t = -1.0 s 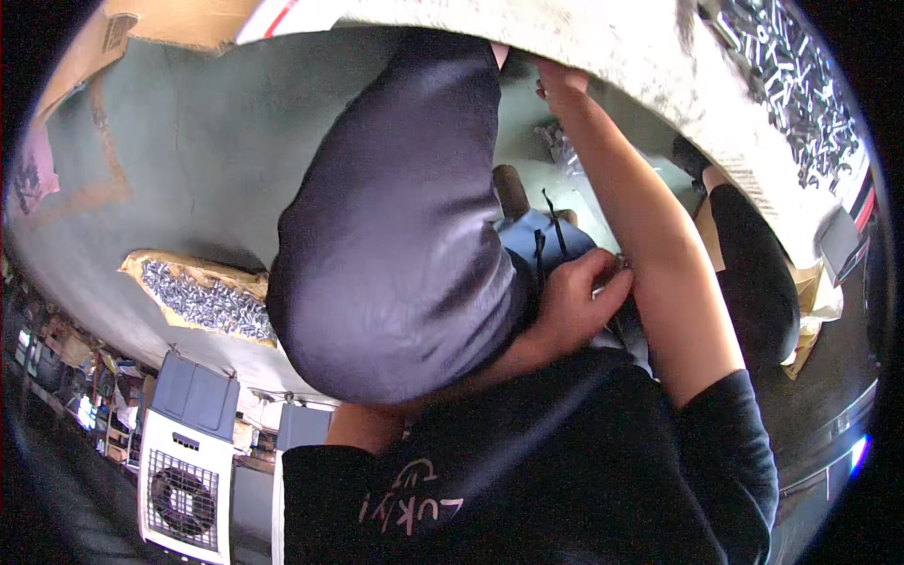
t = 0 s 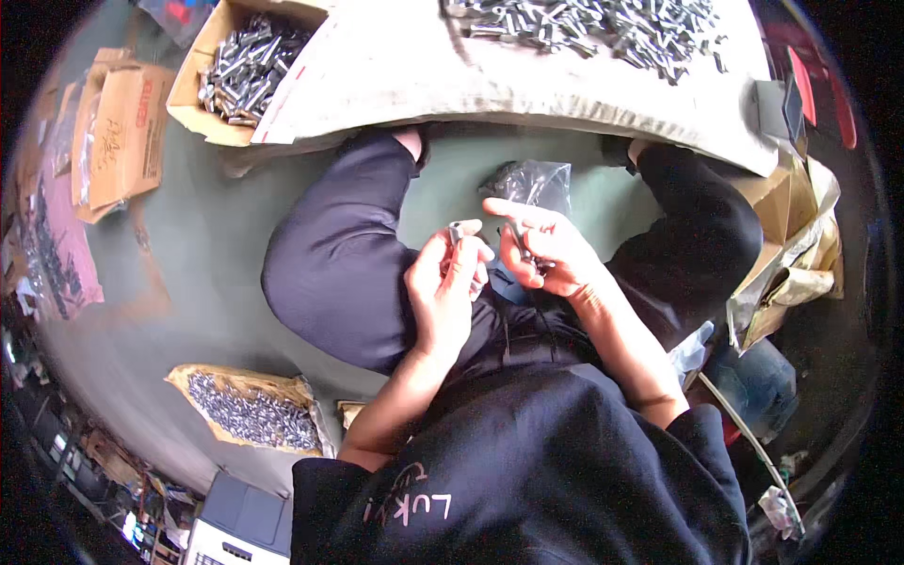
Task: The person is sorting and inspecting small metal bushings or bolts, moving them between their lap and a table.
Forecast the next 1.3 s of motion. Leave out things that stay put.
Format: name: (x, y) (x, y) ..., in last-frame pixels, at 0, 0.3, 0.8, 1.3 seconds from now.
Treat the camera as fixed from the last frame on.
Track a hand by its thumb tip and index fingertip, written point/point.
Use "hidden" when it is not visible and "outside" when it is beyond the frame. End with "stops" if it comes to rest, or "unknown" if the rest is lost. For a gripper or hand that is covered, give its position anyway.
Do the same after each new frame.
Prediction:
shiny flanged metal bushing: (517, 237) (539, 285) (508, 309) (514, 350)
shiny metal bushing: (455, 234) (499, 269) (464, 340) (464, 375)
handful of small metal parts: (541, 266) (564, 305) (546, 336) (563, 368)
left hand: (473, 240)/(479, 228) (513, 272)/(520, 257) (499, 320)/(492, 293) (508, 364)/(502, 332)
right hand: (533, 228)/(492, 205) (565, 265)/(497, 251) (547, 290)/(527, 305) (543, 360)/(528, 329)

